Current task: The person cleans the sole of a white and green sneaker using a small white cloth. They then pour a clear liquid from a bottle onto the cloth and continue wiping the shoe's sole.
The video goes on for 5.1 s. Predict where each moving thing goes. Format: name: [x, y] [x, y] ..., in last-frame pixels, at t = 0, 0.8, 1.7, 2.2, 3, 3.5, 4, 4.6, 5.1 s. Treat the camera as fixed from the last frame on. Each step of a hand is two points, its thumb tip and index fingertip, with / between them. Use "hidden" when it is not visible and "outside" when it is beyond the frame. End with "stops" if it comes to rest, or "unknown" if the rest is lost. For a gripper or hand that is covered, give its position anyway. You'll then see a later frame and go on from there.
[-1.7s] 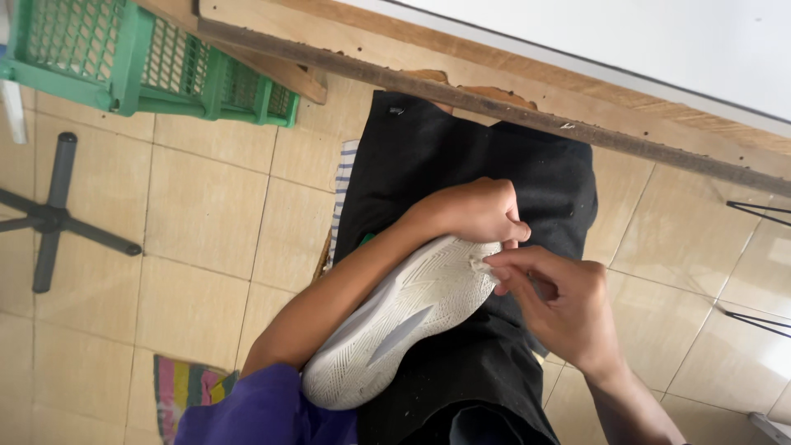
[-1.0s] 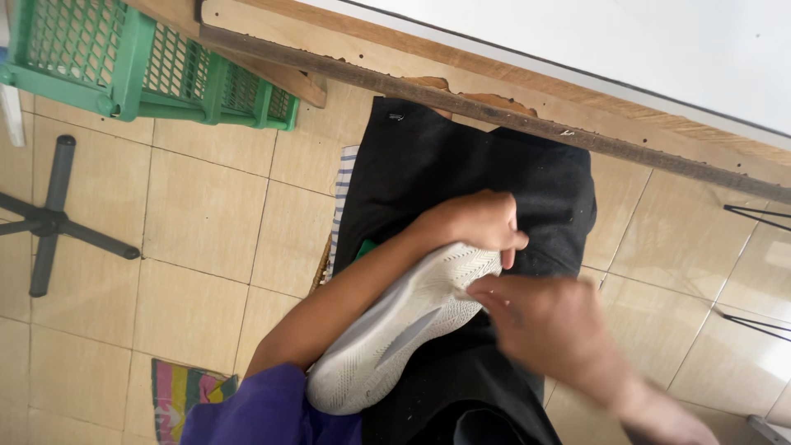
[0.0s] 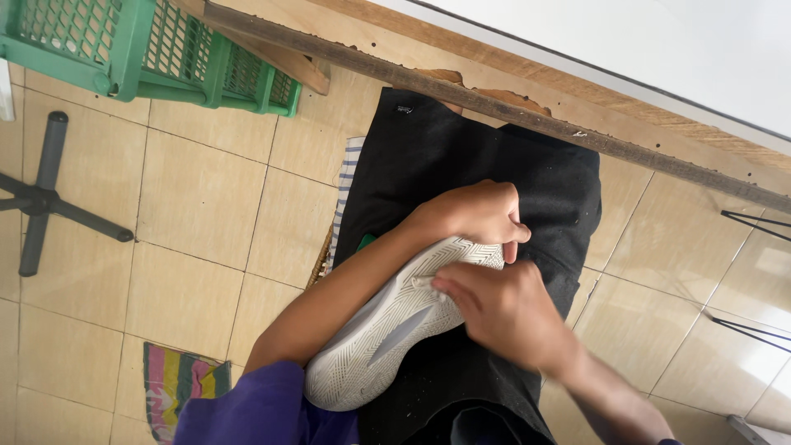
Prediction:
white and green sneaker: [398, 324] [429, 319] [459, 314] [451, 309] [437, 302] [428, 299] [421, 297] [423, 312] [428, 327]
small white cloth: [426, 284] [602, 278] [626, 255] [596, 234] [572, 224] [565, 224] [576, 241] [523, 254] [529, 286]
left hand: [527, 234]/[512, 260] [608, 222]/[564, 250] [644, 246]/[661, 226] [607, 239]/[601, 227] [590, 220]/[581, 214] [577, 220]/[579, 213] [570, 213]/[563, 204] [570, 203]/[557, 257] [598, 234]/[565, 290]
right hand: [440, 283]/[441, 284] [598, 279]/[572, 287] [632, 252]/[605, 267] [582, 240]/[583, 236] [571, 227]/[574, 216] [578, 223]/[583, 221] [570, 239]/[585, 237] [537, 264]/[532, 253] [587, 290]/[546, 288]

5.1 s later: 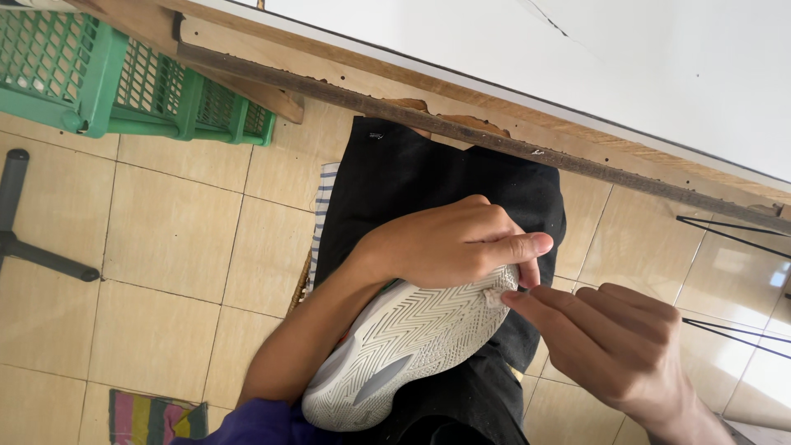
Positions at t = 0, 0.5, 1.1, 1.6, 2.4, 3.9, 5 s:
white and green sneaker: [405, 340] [403, 338] [402, 333] [408, 335] [421, 332] stops
small white cloth: [497, 294] [470, 292] [525, 275] [488, 282] [520, 271] [532, 248] [524, 243]
left hand: [551, 241]/[530, 296] [562, 231]/[533, 300] [536, 216]/[520, 283] [555, 218]/[521, 282] [536, 208]/[527, 276] [546, 266]/[558, 232] [532, 269]/[521, 242]
right hand: [548, 294]/[512, 295] [509, 293]/[486, 285] [545, 288]/[538, 274] [541, 287]/[503, 283] [537, 275]/[532, 273] [535, 250]/[524, 244] [524, 257]/[525, 247]

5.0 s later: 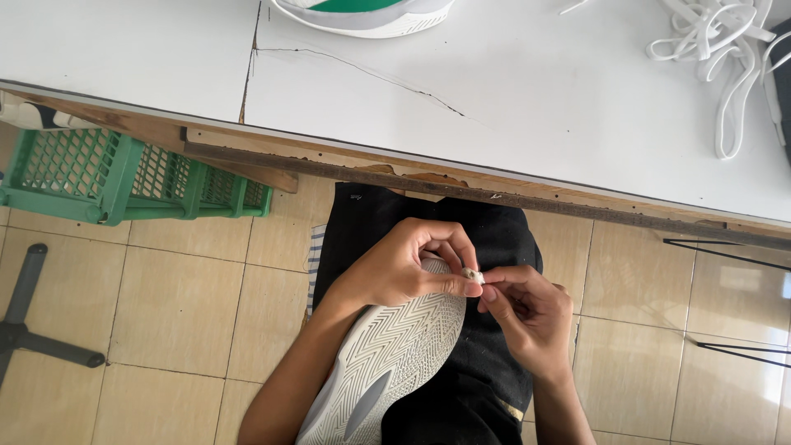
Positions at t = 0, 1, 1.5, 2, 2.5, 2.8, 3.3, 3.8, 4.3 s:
white and green sneaker: [386, 358] [384, 356] [439, 383] hidden outside outside outside stops
small white cloth: [473, 276] [484, 269] [655, 131] [657, 97] [659, 62] [659, 62] [639, 82] [634, 85] [659, 151]
left hand: [480, 296]/[470, 275] [476, 277]/[472, 275] [497, 415]/[515, 323] unknown
right hand: [481, 289]/[482, 280] [479, 281]/[483, 266] [659, 138]/[653, 156] [646, 60]/[694, 10] [676, 62]/[691, 21] outside outside outside [700, 74]/outside

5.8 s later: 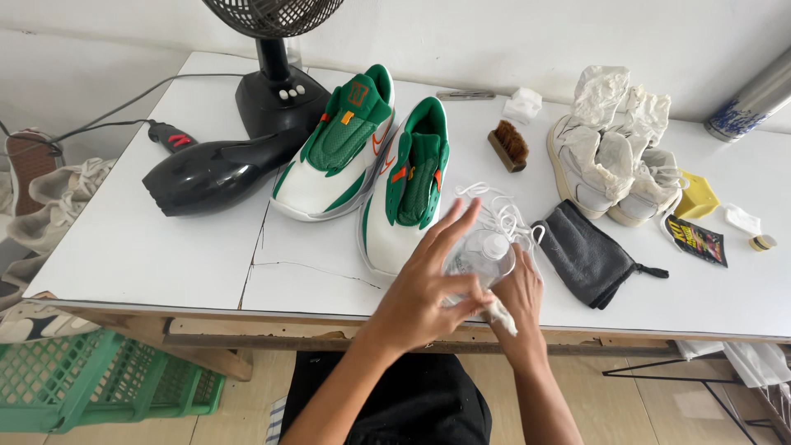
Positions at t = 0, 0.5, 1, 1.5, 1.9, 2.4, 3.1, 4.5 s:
small white cloth: [501, 314] [488, 300] [487, 299] [490, 297] [491, 296] [490, 296] [489, 297] [416, 325]
thin metal pick: hidden [538, 264] [589, 257] [562, 234] [571, 238] [557, 240] [541, 234] hidden
left hand: [495, 302]/[482, 301] [486, 285]/[470, 289] [484, 281]/[470, 290] [487, 281]/[472, 291] [488, 276]/[467, 287] [485, 277]/[468, 288] [486, 288]/[484, 288] [435, 344]/[431, 338]
right hand: [484, 269]/[490, 254] [551, 263]/[545, 269] [552, 244]/[546, 249] [575, 223]/[598, 240] [571, 228]/[537, 248] [564, 234]/[568, 251] [563, 228]/[561, 244] [453, 275]/[484, 221]

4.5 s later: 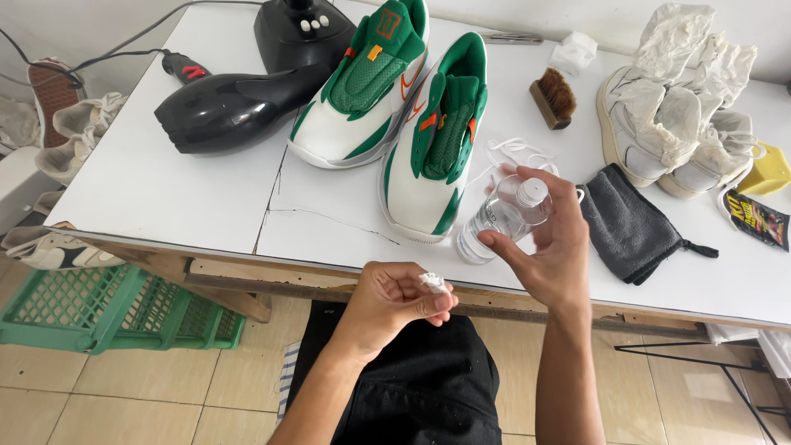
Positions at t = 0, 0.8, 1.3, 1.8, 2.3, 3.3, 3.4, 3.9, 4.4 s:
small white cloth: [434, 283] [440, 346] [426, 343] [406, 321] [406, 317] [418, 345] [422, 343] [422, 325] [417, 323]
clear plastic bottle: [503, 219] [471, 368] [457, 363] [452, 355] [474, 340] [486, 366] [486, 366] [483, 357] [478, 359]
left hand: [453, 304]/[449, 297] [446, 386]/[432, 352] [423, 358]/[424, 352] [416, 340]/[409, 330] [405, 325]/[412, 318] [421, 342]/[415, 367] [422, 338]/[428, 344] [416, 330]/[422, 326] [417, 332]/[420, 335]
right hand: [479, 233]/[520, 175] [442, 377]/[473, 344] [421, 364]/[455, 338] [413, 358]/[448, 327] [445, 333]/[422, 312] [451, 354]/[426, 312] [454, 349]/[430, 304] [435, 365]/[436, 307] [435, 368]/[427, 307]

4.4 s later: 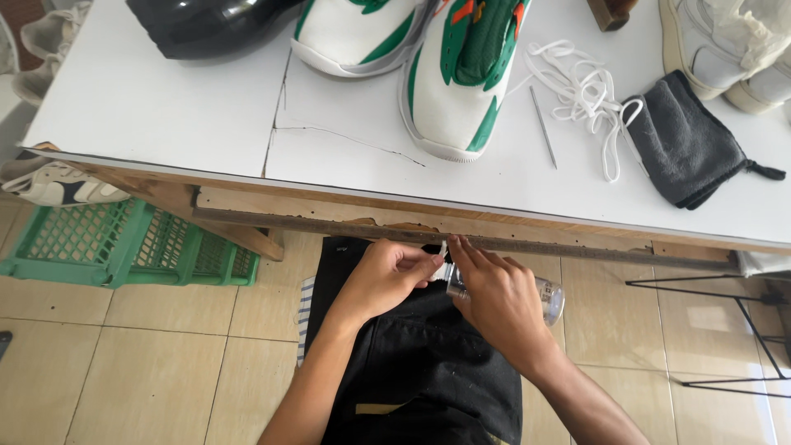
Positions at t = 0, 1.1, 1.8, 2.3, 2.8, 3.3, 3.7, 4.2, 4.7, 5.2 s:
small white cloth: [441, 253] [444, 256] [432, 264] [454, 252] [497, 229] [472, 247] [478, 241] [478, 245] [482, 250] [485, 254]
clear plastic bottle: [504, 290] [505, 294] [590, 262] [615, 140] [608, 137] [608, 133] [624, 109] stops
thin metal pick: [544, 126] [544, 126] [544, 126] [544, 126] [544, 126] [544, 126] [544, 126] [506, 140] [506, 140] [503, 151]
left hand: [442, 263]/[444, 266] [429, 243]/[445, 260] [434, 268]/[430, 263] [452, 257]/[451, 257] [502, 249]/[497, 230] [490, 253]/[488, 244] [484, 244]/[486, 230] [481, 239]/[477, 214] [485, 244]/[477, 215] [490, 247]/[481, 220]
right hand: [457, 299]/[451, 238] [464, 297]/[452, 238] [560, 287]/[654, 232] [598, 100]/[719, 95] [597, 100]/[694, 82] [607, 89]/[692, 80] [594, 84]/[736, 47] [523, 176]/[520, 151] [516, 163]/[527, 167] [511, 168]/[524, 164]

